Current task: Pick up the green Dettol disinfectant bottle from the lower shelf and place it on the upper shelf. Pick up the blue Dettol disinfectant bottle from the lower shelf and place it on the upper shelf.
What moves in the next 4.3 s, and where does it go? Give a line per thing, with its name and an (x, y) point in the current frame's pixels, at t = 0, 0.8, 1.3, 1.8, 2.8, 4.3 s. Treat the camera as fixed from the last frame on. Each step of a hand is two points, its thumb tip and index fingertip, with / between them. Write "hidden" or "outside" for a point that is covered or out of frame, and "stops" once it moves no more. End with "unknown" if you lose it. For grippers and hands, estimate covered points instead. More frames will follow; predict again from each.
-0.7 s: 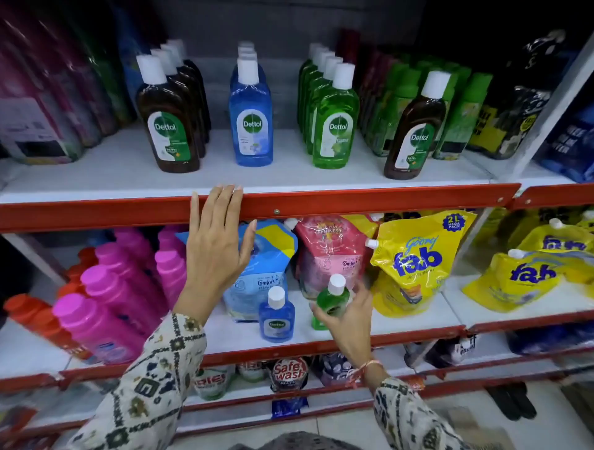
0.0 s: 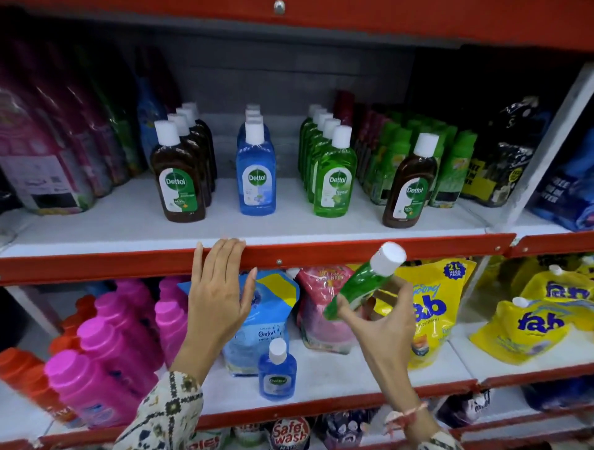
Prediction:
green Dettol bottle: (363, 283) (342, 193) (337, 188) stops
blue Dettol bottle: (278, 373) (278, 373) (278, 373) (277, 370) (246, 180) (259, 191)
left hand: (251, 266)/(238, 243) (250, 269)/(240, 244) (244, 267)/(232, 237) (217, 268)/(207, 240) (204, 271)/(202, 238) (225, 262)/(216, 229)
right hand: (335, 302)/(377, 277) (324, 197)/(359, 180) (325, 248)/(355, 232) (251, 372)/(294, 360) (229, 191)/(271, 152) (387, 194)/(429, 195)

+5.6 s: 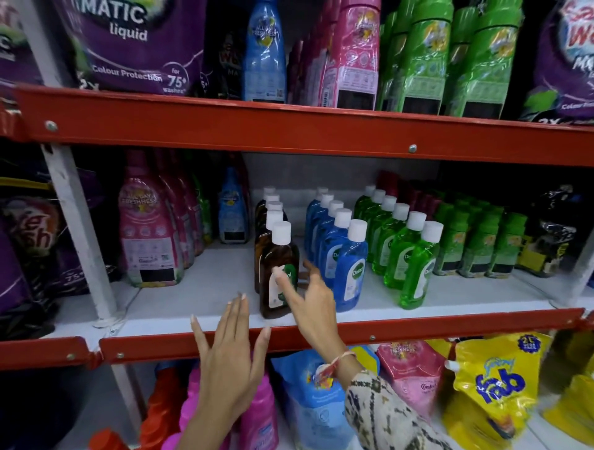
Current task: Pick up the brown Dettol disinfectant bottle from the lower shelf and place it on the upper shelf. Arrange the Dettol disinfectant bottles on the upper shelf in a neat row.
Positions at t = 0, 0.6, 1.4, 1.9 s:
blue Dettol bottle: (350, 269) (350, 269) (346, 271) (366, 269)
brown Dettol bottle: (278, 274) (276, 275) (261, 276) (261, 276)
left hand: (267, 327)/(245, 295) (257, 280)/(270, 279) (337, 269)/(343, 272) (345, 273)/(352, 264)
right hand: (274, 273)/(298, 266) (301, 278)/(292, 294) (370, 260)/(347, 283) (442, 265)/(418, 270)

